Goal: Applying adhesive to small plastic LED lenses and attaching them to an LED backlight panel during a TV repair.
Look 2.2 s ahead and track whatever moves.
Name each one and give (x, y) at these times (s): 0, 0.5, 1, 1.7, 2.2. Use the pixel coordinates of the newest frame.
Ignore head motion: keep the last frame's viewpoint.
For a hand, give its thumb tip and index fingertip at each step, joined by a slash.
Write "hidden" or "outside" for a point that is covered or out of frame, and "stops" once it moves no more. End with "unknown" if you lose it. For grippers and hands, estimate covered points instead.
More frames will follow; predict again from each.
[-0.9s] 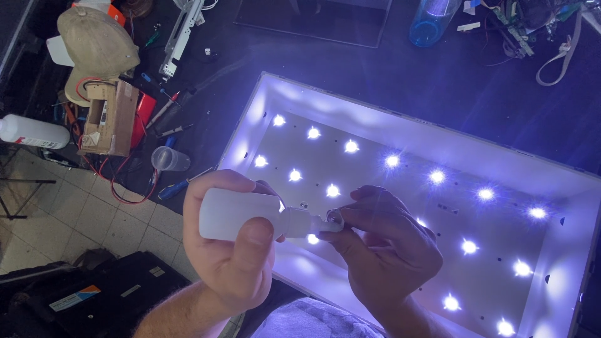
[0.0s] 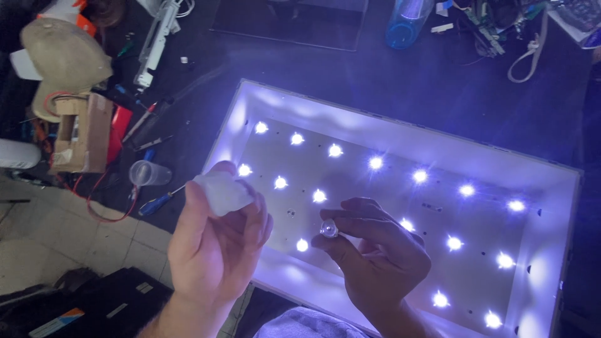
small white glue bottle: (228, 194) (283, 209) (299, 206) stops
small clear plastic LED lens: (328, 229) (377, 226) (396, 177) (377, 165) (377, 167)
left hand: (195, 183)/(237, 178) (271, 201)/(290, 199) (289, 198)/(303, 195) (291, 199)/(300, 198) (287, 197)/(298, 198)
right hand: (312, 235)/(338, 221) (363, 230)/(383, 225) (392, 183)/(401, 177) (376, 173)/(381, 168) (378, 174)/(380, 166)

